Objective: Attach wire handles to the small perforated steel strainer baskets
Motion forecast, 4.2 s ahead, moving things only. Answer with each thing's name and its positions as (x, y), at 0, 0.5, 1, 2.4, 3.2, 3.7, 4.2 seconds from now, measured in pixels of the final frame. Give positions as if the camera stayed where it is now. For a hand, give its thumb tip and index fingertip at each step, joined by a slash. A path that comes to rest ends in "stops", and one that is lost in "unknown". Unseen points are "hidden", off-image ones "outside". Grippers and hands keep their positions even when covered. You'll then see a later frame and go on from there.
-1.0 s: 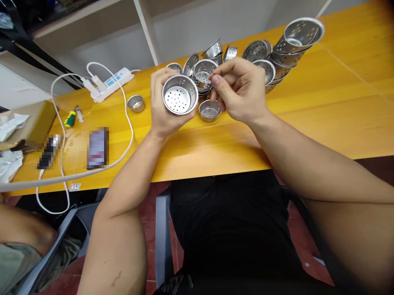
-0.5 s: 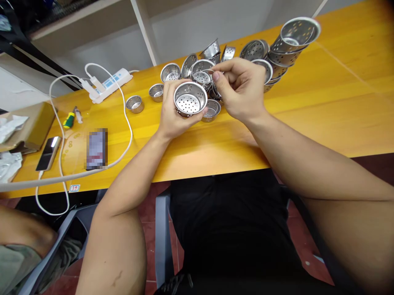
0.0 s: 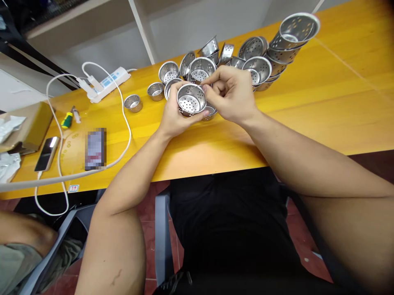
small perforated steel strainer basket: (191, 100) (194, 100) (188, 100) (188, 98) (161, 83) (146, 82) (149, 87)
thin curved wire handle: (199, 84) (200, 87) hidden hidden (178, 127) stops
left hand: (201, 121)/(186, 84) (206, 123)/(190, 84) (199, 114)/(189, 87) (199, 116)/(185, 83) (178, 100)/(159, 60) (158, 90)/(141, 79) (159, 92)/(143, 82)
right hand: (192, 91)/(205, 92) (192, 90)/(204, 93) (198, 101)/(193, 93) (198, 112)/(189, 109) (205, 85)/(201, 63) (205, 81)/(198, 74) (189, 121)/(182, 121)

